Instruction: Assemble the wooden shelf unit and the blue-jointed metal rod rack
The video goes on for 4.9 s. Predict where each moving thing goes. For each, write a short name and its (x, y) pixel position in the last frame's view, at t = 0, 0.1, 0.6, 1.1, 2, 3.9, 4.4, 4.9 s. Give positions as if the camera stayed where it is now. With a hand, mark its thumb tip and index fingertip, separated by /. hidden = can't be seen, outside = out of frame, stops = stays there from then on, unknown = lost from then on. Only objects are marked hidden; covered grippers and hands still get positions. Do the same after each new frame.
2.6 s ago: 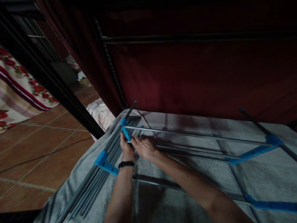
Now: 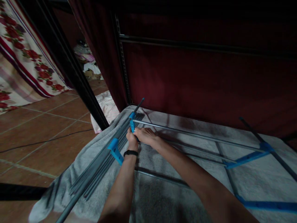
right hand: (134, 135)/(136, 134) (136, 136)/(138, 136) (137, 136)/(139, 136) (138, 137)/(139, 137) (139, 140)/(139, 139) (139, 139)/(140, 138) (188, 163)/(185, 157) (229, 172)/(234, 167)

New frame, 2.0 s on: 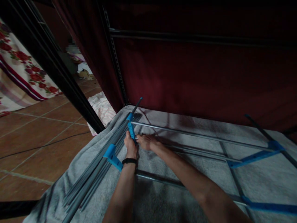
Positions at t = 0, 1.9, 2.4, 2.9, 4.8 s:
blue-jointed metal rod rack: (183, 154) (181, 153) (179, 154) (177, 154) (177, 151)
right hand: (136, 141)/(137, 140) (136, 141)/(138, 139) (189, 163)/(185, 157) (231, 170)/(236, 165) (228, 169)/(224, 162)

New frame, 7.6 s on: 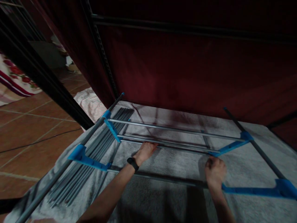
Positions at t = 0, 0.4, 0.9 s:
left hand: (157, 148)/(159, 146) (148, 146)/(151, 145) (122, 142)/(121, 138)
right hand: (207, 161)/(207, 156) (186, 153)/(183, 149) (186, 153)/(182, 149)

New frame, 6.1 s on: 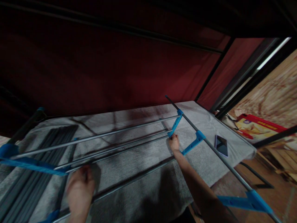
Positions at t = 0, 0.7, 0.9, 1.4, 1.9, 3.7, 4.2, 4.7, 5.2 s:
blue-jointed metal rod rack: (130, 149) (131, 149) (131, 149) (130, 150) (130, 154) (131, 154) stops
left hand: (99, 169)/(99, 164) (120, 154)/(121, 150) (118, 154)/(120, 151) (118, 156)/(119, 153) (118, 159)/(120, 155) unknown
right hand: (171, 139)/(170, 136) (171, 139)/(169, 137) (171, 139)/(169, 137) (169, 139)/(168, 138) (166, 139)/(166, 135) (165, 139)/(167, 137) unknown

